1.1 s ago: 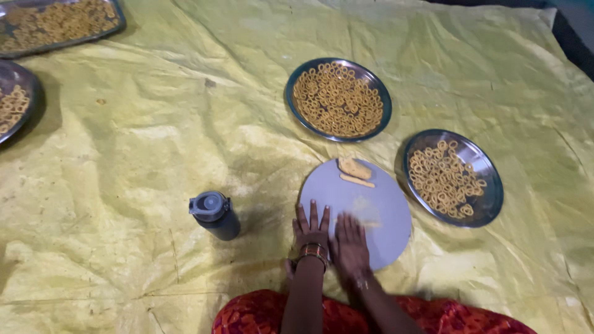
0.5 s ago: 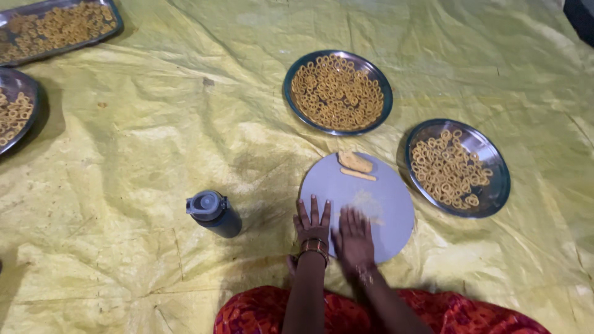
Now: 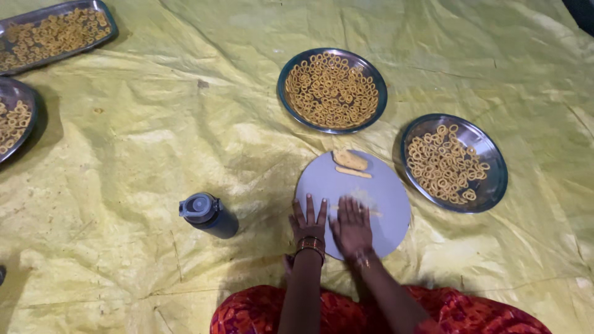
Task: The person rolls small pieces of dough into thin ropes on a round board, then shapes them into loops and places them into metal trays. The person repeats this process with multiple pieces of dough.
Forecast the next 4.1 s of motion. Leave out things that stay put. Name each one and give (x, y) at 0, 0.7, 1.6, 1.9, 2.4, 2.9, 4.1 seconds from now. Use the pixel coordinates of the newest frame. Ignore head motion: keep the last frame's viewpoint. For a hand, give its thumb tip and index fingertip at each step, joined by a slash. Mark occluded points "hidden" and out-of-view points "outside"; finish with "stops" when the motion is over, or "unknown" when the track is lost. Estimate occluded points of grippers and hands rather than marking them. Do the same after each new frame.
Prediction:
left hand: (316, 226)/(324, 198) (312, 229)/(320, 200) (317, 247)/(316, 203) (328, 269)/(318, 208) (340, 269)/(315, 215) (337, 273)/(319, 216) (320, 261)/(315, 215)
right hand: (332, 222)/(343, 200) (343, 212)/(364, 188) (338, 254)/(358, 223) (347, 227)/(372, 204) (353, 213)/(379, 194) (354, 221)/(379, 203) (348, 217)/(372, 197)

